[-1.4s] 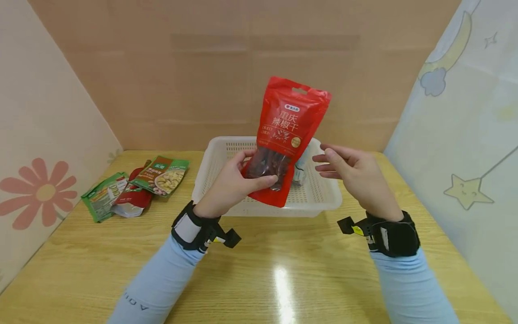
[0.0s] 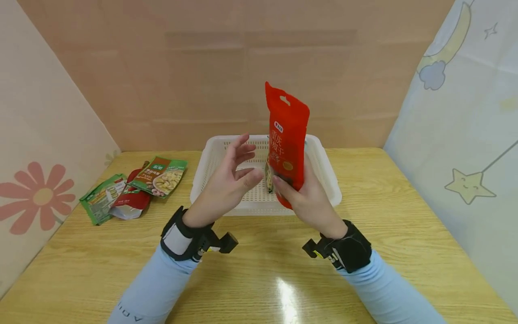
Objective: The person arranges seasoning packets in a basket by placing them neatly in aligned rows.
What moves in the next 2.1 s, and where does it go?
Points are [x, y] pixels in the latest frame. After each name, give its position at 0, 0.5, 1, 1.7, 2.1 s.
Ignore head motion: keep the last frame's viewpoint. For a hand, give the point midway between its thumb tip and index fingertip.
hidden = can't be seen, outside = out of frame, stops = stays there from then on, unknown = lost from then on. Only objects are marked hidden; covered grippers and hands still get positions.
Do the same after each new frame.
red dried chili bag: [287, 146] [265, 150] [262, 151] [247, 141] [237, 142]
left hand: [258, 151] [282, 150] [279, 151] [255, 132] [239, 126]
right hand: [280, 165] [280, 166] [277, 173] [275, 174] [312, 151]

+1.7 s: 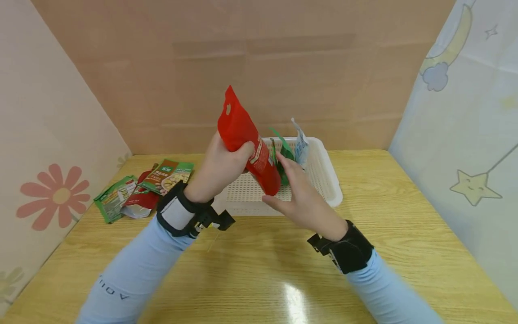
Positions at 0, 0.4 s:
left hand: [254, 134] [240, 128]
right hand: [275, 174] [311, 152]

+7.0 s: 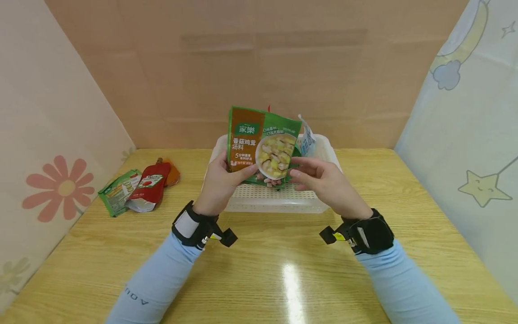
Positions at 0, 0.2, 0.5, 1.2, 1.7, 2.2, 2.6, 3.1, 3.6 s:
green and brown mushroom soup packet: hidden [274, 154] [283, 161] [274, 162] [257, 171] [252, 178] [241, 168] [225, 158] [235, 151]

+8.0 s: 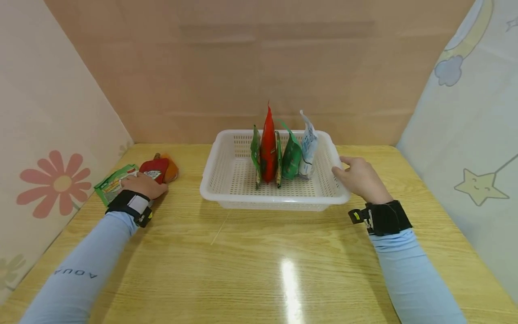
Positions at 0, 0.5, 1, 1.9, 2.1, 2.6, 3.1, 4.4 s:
red ketchup spout pouch: [153, 173] [157, 174] [153, 171] [181, 132] [200, 134] [233, 143] [253, 153] [239, 164]
left hand: [152, 182] [152, 182] [150, 184] [195, 130] [215, 133] [251, 144] [271, 156] [242, 152]
right hand: [341, 164] [342, 164] [342, 164] [341, 164] [342, 163] [310, 159] [271, 176] [282, 174]

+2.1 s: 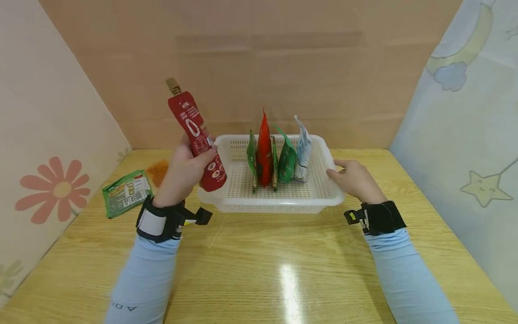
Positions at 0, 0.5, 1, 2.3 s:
red ketchup spout pouch: [197, 139] [229, 146] [249, 156] [235, 167]
left hand: [212, 138] [247, 147] [266, 158] [238, 155]
right hand: [336, 166] [304, 162] [266, 178] [277, 176]

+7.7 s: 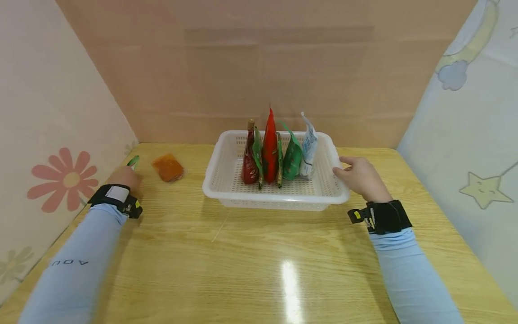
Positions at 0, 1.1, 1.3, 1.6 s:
green and yellow corn soup packet: [133, 163] [166, 127] [177, 129] [210, 139]
left hand: [131, 178] [165, 119] [180, 120] [207, 131]
right hand: [342, 164] [351, 150] [337, 149] [318, 155]

